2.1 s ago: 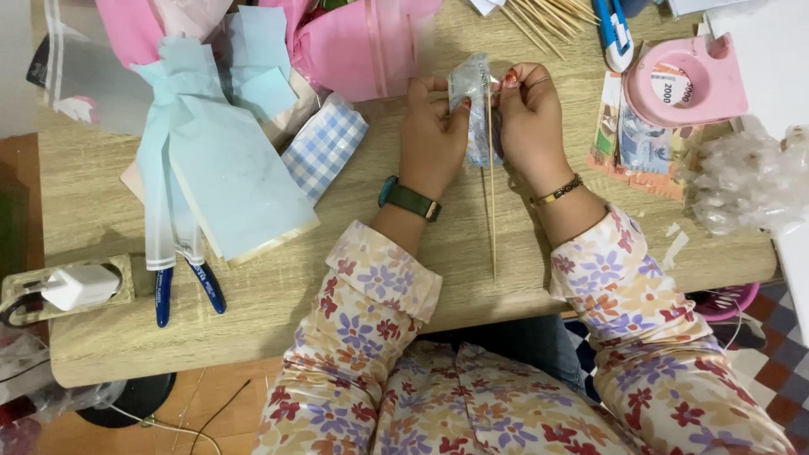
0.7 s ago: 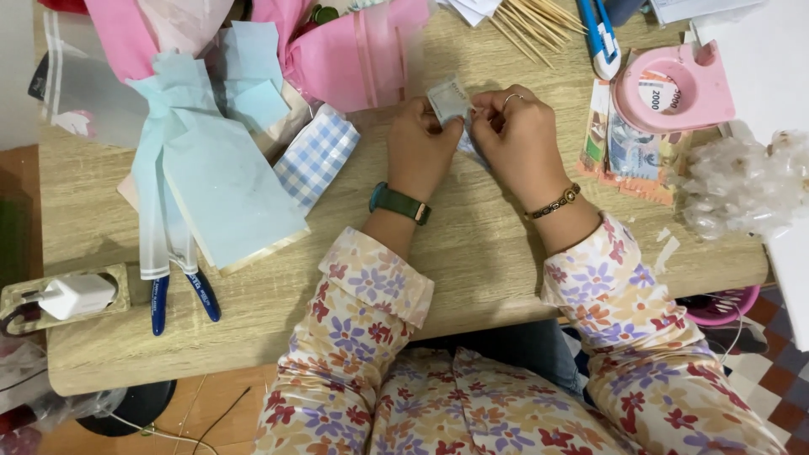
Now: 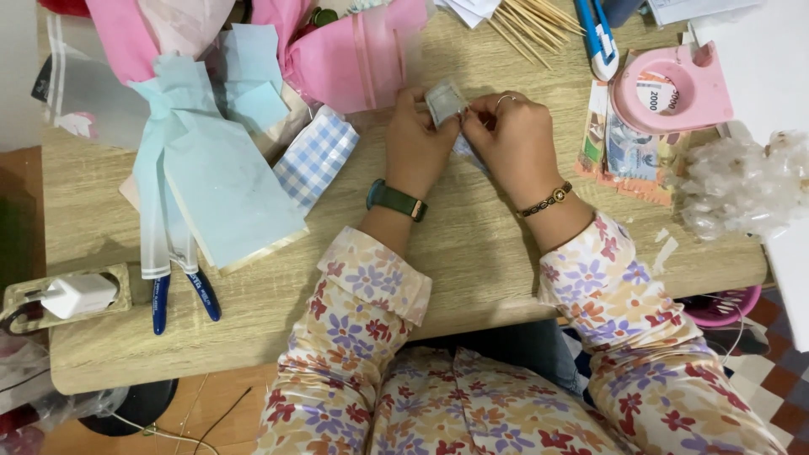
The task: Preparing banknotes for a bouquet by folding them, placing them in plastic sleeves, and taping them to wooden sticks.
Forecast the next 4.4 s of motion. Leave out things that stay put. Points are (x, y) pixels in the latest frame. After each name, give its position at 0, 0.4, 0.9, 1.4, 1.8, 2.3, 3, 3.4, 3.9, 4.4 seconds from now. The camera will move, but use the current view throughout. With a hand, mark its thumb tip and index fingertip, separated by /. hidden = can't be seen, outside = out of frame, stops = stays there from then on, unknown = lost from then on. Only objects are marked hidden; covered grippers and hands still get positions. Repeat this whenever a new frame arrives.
grey-blue 2000 banknote: (451, 111) (452, 117) (452, 112) (454, 116) (459, 122) (460, 123) (464, 146) (465, 148) (474, 139) (473, 129)
clear plastic sleeve: (451, 111) (452, 117) (452, 112) (454, 116) (459, 122) (460, 123) (464, 146) (465, 148) (474, 137) (473, 126)
wooden stick: hidden (470, 107) (475, 114) (477, 108) (482, 105) (483, 104) (471, 111) (487, 188) (492, 192) (470, 194)
left hand: (456, 118)/(436, 97) (452, 122)/(435, 101) (461, 116)/(435, 97) (461, 122)/(435, 96) (451, 129)/(432, 103) (456, 127)/(443, 98) (455, 111)/(460, 88) (443, 103)/(452, 82) (440, 107)/(447, 77) (477, 123)/(425, 79)
right hand: (469, 117)/(471, 108) (475, 115)/(477, 114) (470, 119)/(477, 116) (475, 117)/(481, 114) (478, 114)/(489, 108) (482, 114)/(488, 107) (470, 117)/(476, 91) (485, 102)/(484, 92) (486, 99)/(501, 75) (486, 96)/(501, 80)

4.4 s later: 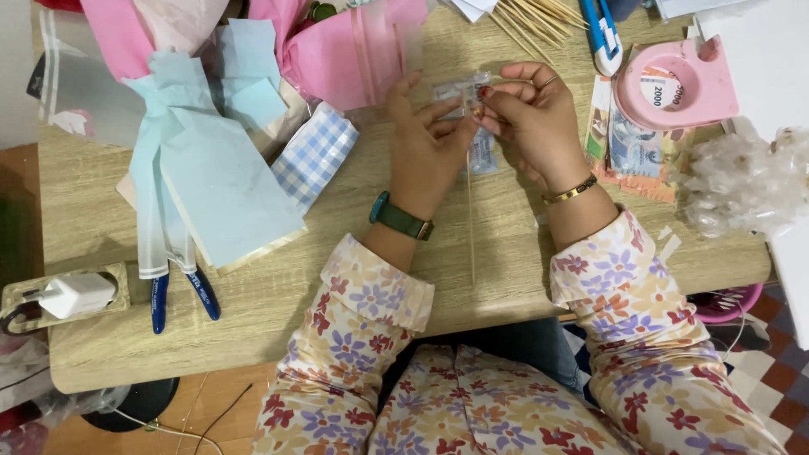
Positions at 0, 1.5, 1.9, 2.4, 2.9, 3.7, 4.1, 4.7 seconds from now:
wooden stick: (470, 192) hidden hidden hidden hidden (431, 249) (430, 249) (442, 203)
left hand: (477, 121)/(425, 76) (457, 103)/(468, 102) (454, 103)/(465, 100) stops
right hand: (487, 93)/(502, 76) (486, 101)/(504, 78) (490, 95)/(499, 80) (486, 108)/(494, 84) (485, 105)/(492, 87) (483, 110)/(482, 92) (481, 110)/(482, 95) (481, 107)/(488, 85)

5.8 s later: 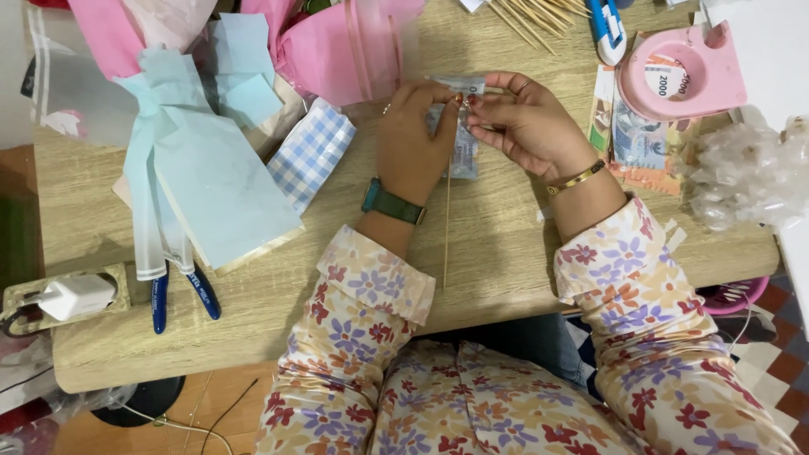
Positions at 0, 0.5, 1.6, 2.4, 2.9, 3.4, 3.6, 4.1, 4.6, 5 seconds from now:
wooden stick: (447, 200) (445, 200) (438, 237) (437, 231) (447, 193) (447, 189) (454, 198) stops
left hand: (451, 103)/(454, 98) (431, 101)/(436, 96) (422, 109)/(426, 97) (433, 94)/(429, 91) (443, 93)/(432, 92) (443, 94)/(438, 95) (439, 87)/(435, 100) (430, 94)/(434, 92) (412, 93)/(419, 91) (461, 106)/(459, 118)
right hand: (478, 109)/(484, 80) (477, 113)/(487, 80) (474, 115)/(457, 109) (466, 117)/(459, 98) (474, 108)/(462, 90) (467, 90)/(462, 79) (470, 79)/(460, 70) (468, 96)/(468, 94) (473, 98)/(475, 98) (497, 91)/(497, 62)

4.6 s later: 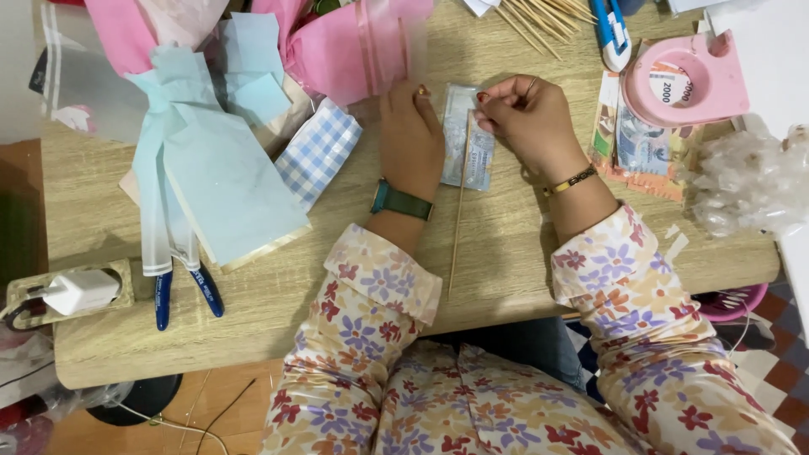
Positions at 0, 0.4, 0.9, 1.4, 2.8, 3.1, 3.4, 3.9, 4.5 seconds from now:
grey-blue 2000 banknote: (468, 139) (476, 136) (474, 129) (474, 131) (477, 135) (473, 124) stops
clear plastic sleeve: (468, 136) (476, 133) (474, 126) (474, 129) (477, 132) (473, 121) stops
wooden stick: (459, 205) (459, 206) (463, 205) (466, 202) (474, 203) (472, 197) stops
left hand: (417, 96)/(425, 94) (467, 109)/(464, 121) (477, 129)/(486, 125) (483, 125)/(483, 128) (469, 162)/(477, 120) (485, 167)/(463, 106) (490, 163)/(462, 106) stops
right hand: (478, 101)/(480, 101) (502, 95)/(502, 66) (523, 52)/(521, 51) (611, 18)/(525, 46) (545, 120)/(540, 109) (504, 109)/(502, 103) (476, 109)/(477, 104) (475, 108)/(480, 106) (471, 107)/(486, 95)

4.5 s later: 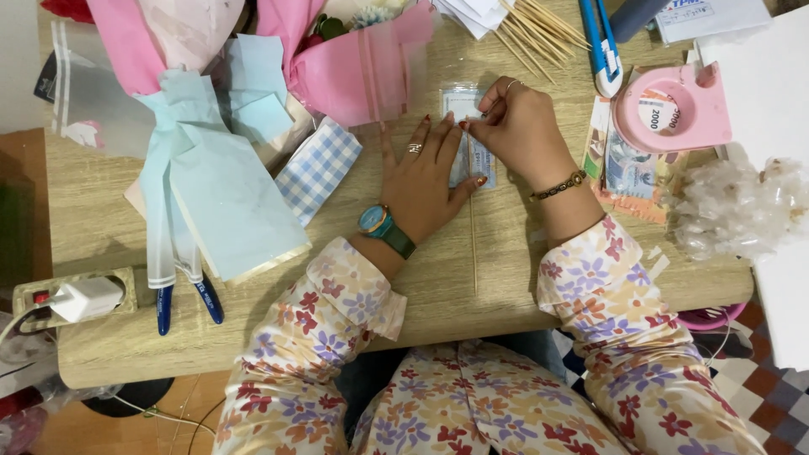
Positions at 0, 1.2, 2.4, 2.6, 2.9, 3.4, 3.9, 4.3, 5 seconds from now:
grey-blue 2000 banknote: (469, 139) (469, 139) (465, 144) (466, 147) (468, 150) (475, 175) (472, 188) (478, 205) (484, 206)
clear plastic sleeve: (469, 136) (469, 137) (465, 141) (466, 144) (468, 148) (475, 170) (472, 181) (478, 193) (485, 202)
wooden stick: (471, 210) (474, 211) (476, 212) (472, 211) (477, 215) (487, 237) (478, 258) (475, 273) (470, 281)
left hand: (484, 178)/(460, 124) (481, 177)/(462, 126) (484, 183)/(456, 122) (481, 184)/(449, 124) (479, 174)/(451, 132) (475, 132)/(474, 119) (485, 154)/(455, 81) (492, 172)/(479, 105) (503, 200)/(486, 115)
right hand: (467, 125)/(483, 114) (480, 127)/(496, 108) (483, 127)/(485, 111) (484, 128)/(482, 113) (483, 120)/(477, 102) (483, 112)/(478, 91) (487, 118)/(488, 115) (487, 149)/(496, 150) (496, 150)/(492, 153)

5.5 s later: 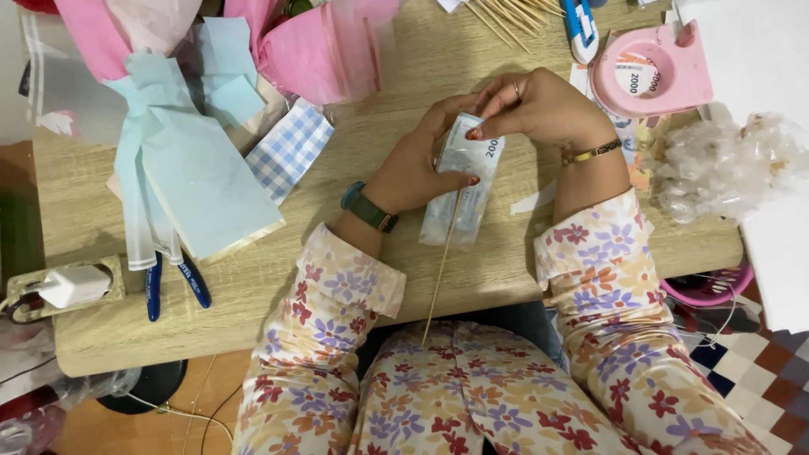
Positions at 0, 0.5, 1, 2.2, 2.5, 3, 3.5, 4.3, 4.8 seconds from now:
grey-blue 2000 banknote: (463, 177) (551, 37) (637, 11) (690, 88) (710, 95) (663, 95) stops
clear plastic sleeve: (461, 182) (449, 171) (441, 112) stops
wooden stick: (444, 258) (458, 228) (499, 235) stops
pink tape dispenser: (654, 70) (654, 70) (654, 70) (674, 31) (685, 30) (653, 59) (650, 77) stops
white envelope with blue logo: outside outside outside outside outside outside outside outside (568, 91)
left hand: (479, 180)/(476, 99) (466, 143)/(439, 73) (503, 117)/(499, 52) (593, 111)/(579, 62) (597, 106)/(598, 71) (588, 101)/(597, 41) (528, 154)/(526, 121) (560, 111)/(574, 75) (539, 91)/(537, 75)
right hand: (474, 134)/(479, 126) outside (541, 31)/(571, 12) (675, 77)/(679, 65) (676, 67)/(684, 74) (645, 113)/(635, 100) (560, 141)/(581, 127) (646, 26)/outside (544, 169)/(578, 153)

